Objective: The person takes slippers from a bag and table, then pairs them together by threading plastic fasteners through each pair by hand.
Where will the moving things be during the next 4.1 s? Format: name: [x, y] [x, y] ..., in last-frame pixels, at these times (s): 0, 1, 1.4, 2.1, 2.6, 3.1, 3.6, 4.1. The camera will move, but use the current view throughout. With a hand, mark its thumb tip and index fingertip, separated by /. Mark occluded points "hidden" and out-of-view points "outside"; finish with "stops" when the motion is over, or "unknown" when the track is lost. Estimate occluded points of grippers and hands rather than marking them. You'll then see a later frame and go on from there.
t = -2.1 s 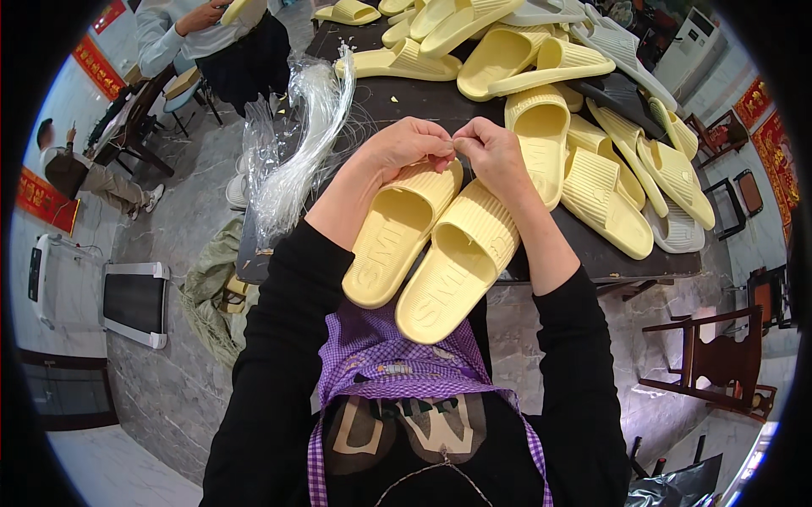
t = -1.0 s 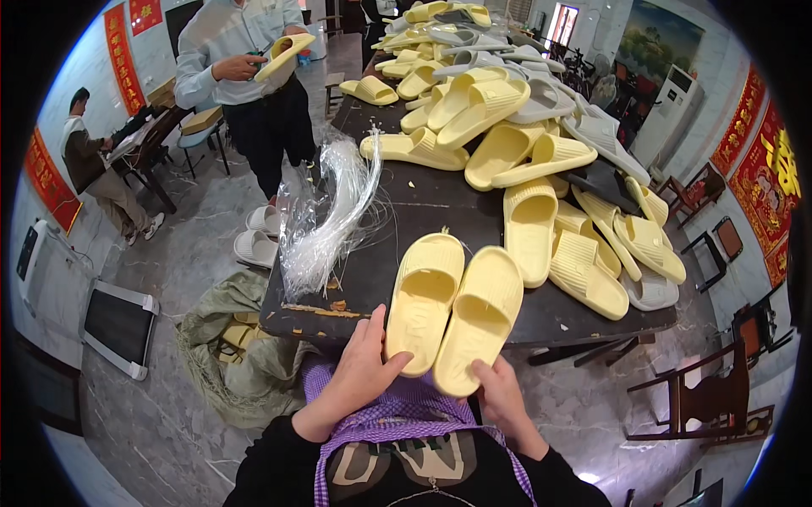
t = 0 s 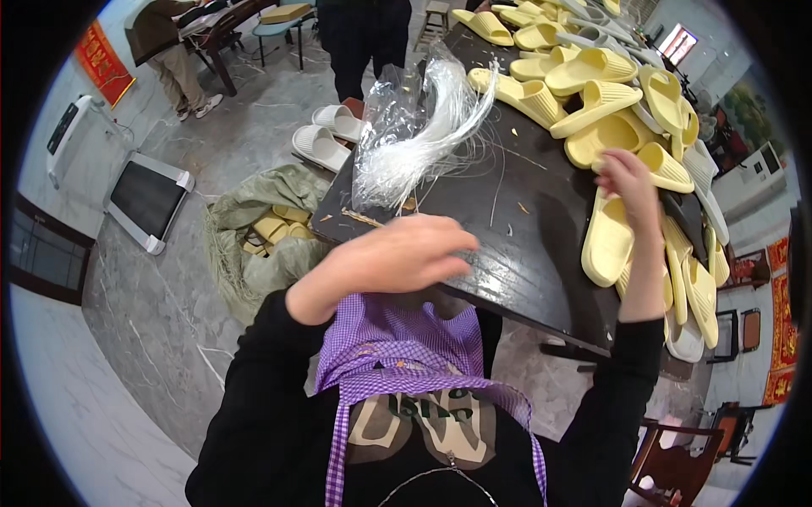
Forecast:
light grey slipper: hidden [288, 255] [297, 273] [291, 275] [242, 228] [326, 170] [499, 220] [505, 219]
light grey slipper: hidden hidden [260, 262] [295, 270] [260, 231] [399, 140] [553, 213] [651, 223]
left hand: [466, 270]/[474, 249] [293, 260]/[289, 256] [307, 299]/[312, 293] [310, 285]/[302, 289] [250, 237]/[250, 236] [364, 213]/[362, 201] [467, 253]/[510, 203] [440, 230]/[501, 167]
right hand: [608, 160]/[602, 158] [540, 173]/[546, 172] [551, 178]/[555, 173] [546, 177]/[550, 176] [532, 172]/[534, 171] [537, 124]/[522, 98] [594, 199]/[587, 196] [719, 214]/[716, 205]

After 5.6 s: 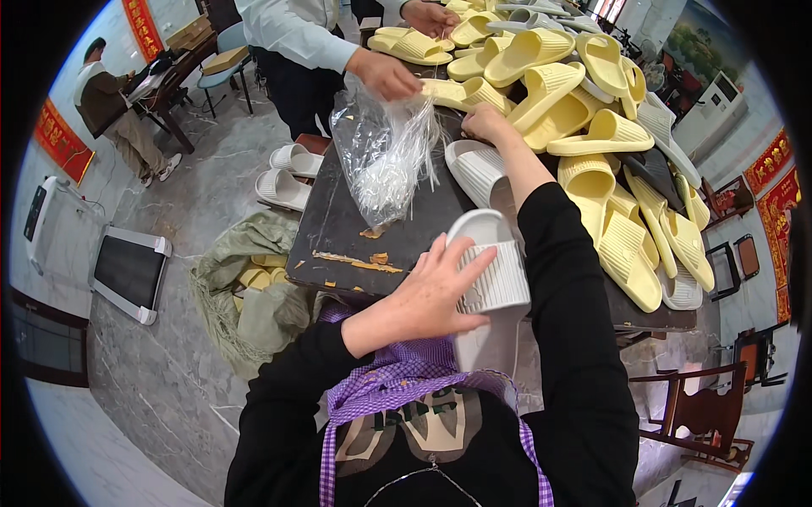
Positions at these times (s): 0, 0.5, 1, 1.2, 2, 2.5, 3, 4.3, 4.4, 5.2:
light grey slipper: [488, 285] [474, 249] [446, 248] [445, 255] stops
thin clear plastic fastener: [454, 122] [499, 93] [581, 96] [549, 147] [553, 206] [505, 223] [494, 248] [529, 203] [530, 208] [500, 167]
left hand: [481, 315]/[492, 250] [444, 218]/[460, 171] [436, 209]/[440, 171] [440, 159]/[438, 136] [394, 133]/[414, 128] [493, 207]/[508, 199] [448, 190]/[469, 200] [507, 190]/[511, 197] [513, 195]/[515, 201] [486, 139]/[487, 144]
right hand: [465, 123]/[469, 123] [509, 89]/[509, 92] [594, 97]/[590, 96] [562, 147]/[563, 146] [566, 212]/[566, 222] [517, 239]/[512, 248] [528, 290]/[519, 294] [544, 223]/[539, 226] [539, 224]/[535, 226] [520, 206]/[530, 208]

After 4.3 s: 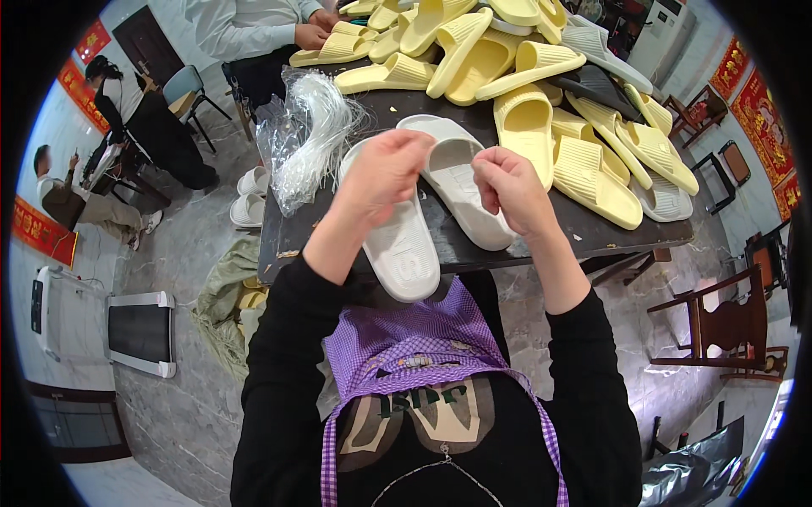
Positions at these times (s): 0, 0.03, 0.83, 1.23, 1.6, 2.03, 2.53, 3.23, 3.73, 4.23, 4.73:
light grey slipper: [458, 181] [458, 181] [458, 181] [448, 170] [446, 174] [448, 177] [452, 177] [457, 195] [467, 210] [461, 208] [461, 217]
thin clear plastic fastener: [454, 148] [457, 153] [431, 128] [428, 125] [430, 128] [424, 128] [411, 116] [418, 121] [412, 123] [428, 123] [388, 138]
left hand: [424, 143]/[434, 149] [432, 145]/[440, 151] [410, 106]/[413, 111] [421, 128]/[421, 132] [425, 130]/[416, 134] [422, 129]/[419, 134] [402, 117]/[407, 113] [381, 76]/[395, 98] [400, 77]/[418, 118] [427, 127]/[428, 135] [392, 204]/[400, 206]
right hand: [477, 164]/[474, 168] [472, 166]/[470, 170] [461, 158]/[472, 158] [450, 156]/[455, 158] [445, 152]/[450, 159] [446, 152]/[450, 157] [444, 116]/[446, 112] [428, 115]/[428, 120] [410, 127]/[408, 131] [434, 113]/[430, 118] [410, 136]/[409, 140]

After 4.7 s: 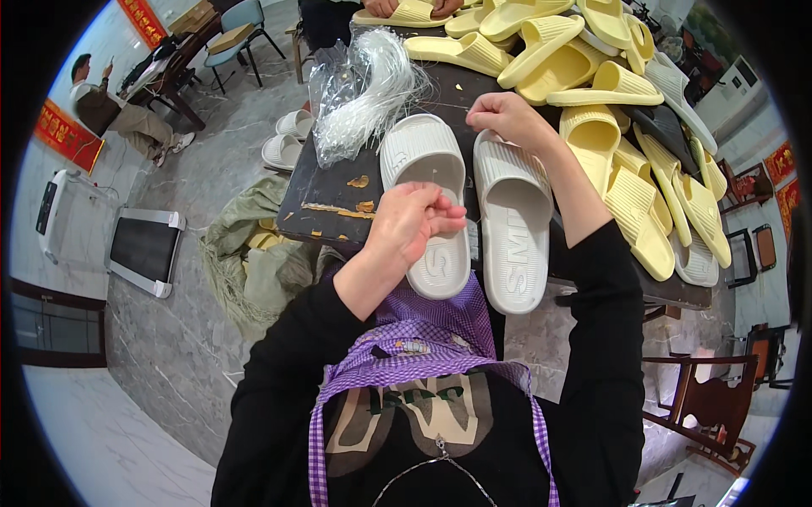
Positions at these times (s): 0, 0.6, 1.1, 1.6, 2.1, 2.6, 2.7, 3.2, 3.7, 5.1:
light grey slipper: [425, 196] [408, 189] [409, 175] [408, 173] [431, 182] [429, 204] stops
light grey slipper: [514, 221] [483, 247] [461, 241] [455, 234] [480, 220] [489, 237] [490, 238] stops
thin clear plastic fastener: [450, 114] [467, 129] [467, 127] [471, 123] [496, 105] [497, 127] [500, 126] [505, 134] stops
left hand: [438, 183]/[445, 188] [436, 148]/[435, 152] [477, 139]/[480, 146] [479, 143]/[484, 147] [488, 108]/[486, 100] [494, 137]/[491, 135] [496, 136]/[493, 134] [498, 136]/[498, 136] [499, 136]/[497, 134] [501, 130]/[495, 131]
right hand: [472, 119]/[470, 122] [467, 132]/[465, 136] [467, 138]/[457, 140] [474, 132]/[472, 138] [505, 106]/[502, 109] [507, 126]/[502, 127] [511, 132]/[507, 132] [515, 135]/[516, 132] [517, 136]/[521, 139] [514, 137]/[519, 141]

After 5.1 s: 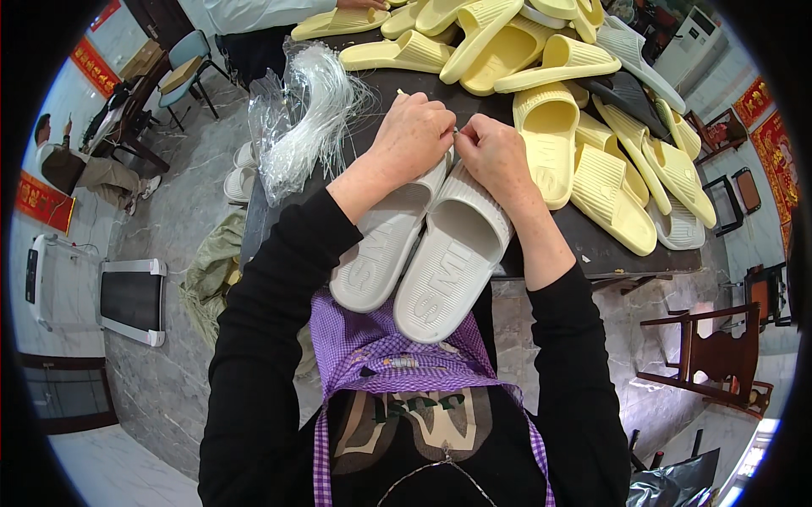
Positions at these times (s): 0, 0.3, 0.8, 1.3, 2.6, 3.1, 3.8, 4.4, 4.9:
light grey slipper: [453, 253] [456, 252] [460, 245] [463, 230] hidden hidden hidden hidden hidden
yellow slipper: hidden hidden hidden hidden hidden [284, 328] [281, 327] [262, 313] [159, 253]
yellow slipper: hidden hidden hidden hidden hidden [300, 301] [302, 301] [263, 289] [198, 209]
left hand: [447, 131]/[441, 133] [449, 135]/[449, 136] [423, 129]/[421, 115] [361, 282]/[346, 238] [229, 274]/[231, 276] [307, 339]/[309, 342] [298, 326]/[296, 327] [263, 312]/[256, 308] [172, 276]/[171, 261]
right hand: [463, 135]/[469, 139] [461, 134]/[465, 135] [516, 183]/[515, 168] [461, 299]/[450, 289] [375, 267]/[365, 260] [389, 273]/[384, 267] [400, 273]/[400, 264] [403, 267]/[401, 260] [339, 232]/[328, 196]

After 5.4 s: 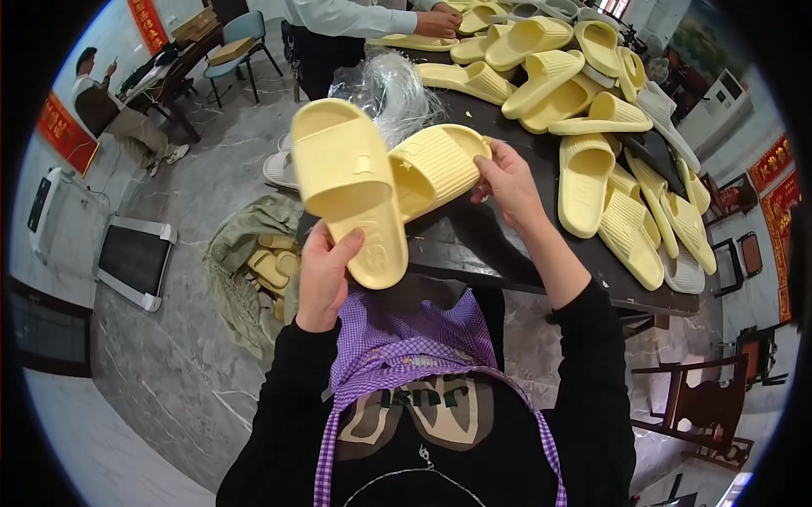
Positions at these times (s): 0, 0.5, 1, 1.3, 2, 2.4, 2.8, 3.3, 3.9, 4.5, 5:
yellow slipper: [350, 190] [420, 196] [520, 217] [510, 195] [501, 190] stops
yellow slipper: [425, 171] [457, 197] [457, 197] [449, 194] stops
thin clear plastic fastener: hidden hidden hidden hidden [441, 92] [435, 82] [452, 69] [620, 64] [530, 140] [475, 178] [405, 266]
left hand: [354, 225]/[351, 208] [401, 218]/[408, 208] [500, 254]/[500, 243] [421, 205]/[415, 190] [418, 135]/[415, 110] [414, 139]/[420, 117] [411, 140]/[418, 126] [407, 137]/[411, 131] [471, 113]/[471, 99] [419, 135]/[419, 149] [395, 160]/[391, 156]
right hand: [476, 155]/[469, 146] [496, 116]/[490, 111] [545, 176]/[537, 154] [537, 165]/[538, 151] [454, 96]/[450, 89] [448, 81]/[451, 85] [472, 49]/[470, 51] [650, 46]/[655, 55] [573, 160]/[570, 160] [541, 206]/[535, 207] [493, 87]/[494, 93]

